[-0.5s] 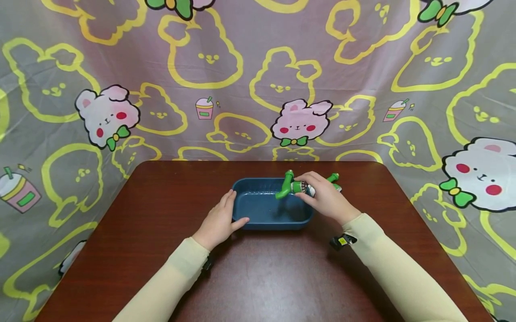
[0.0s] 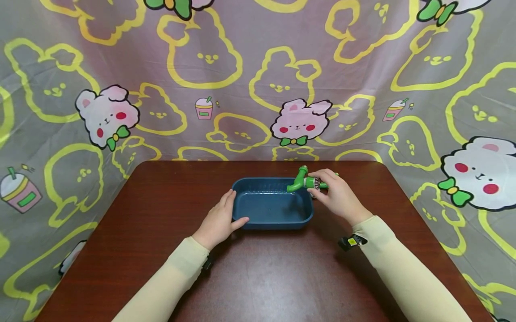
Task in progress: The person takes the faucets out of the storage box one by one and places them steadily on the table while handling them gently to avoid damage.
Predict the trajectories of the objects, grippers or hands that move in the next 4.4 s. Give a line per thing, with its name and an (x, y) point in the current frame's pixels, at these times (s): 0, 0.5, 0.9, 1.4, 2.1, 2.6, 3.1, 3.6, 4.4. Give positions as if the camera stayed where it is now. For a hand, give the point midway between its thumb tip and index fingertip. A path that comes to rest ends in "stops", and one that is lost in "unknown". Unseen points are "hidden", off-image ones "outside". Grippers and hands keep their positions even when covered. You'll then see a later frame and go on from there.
green plastic faucet: (304, 182) (315, 182) (322, 184) (328, 187) (329, 194) (327, 199) (326, 202) (325, 206) (325, 209)
right hand: (308, 185) (320, 185) (327, 188) (335, 189) (334, 196) (329, 202) (328, 204) (329, 210) (330, 216)

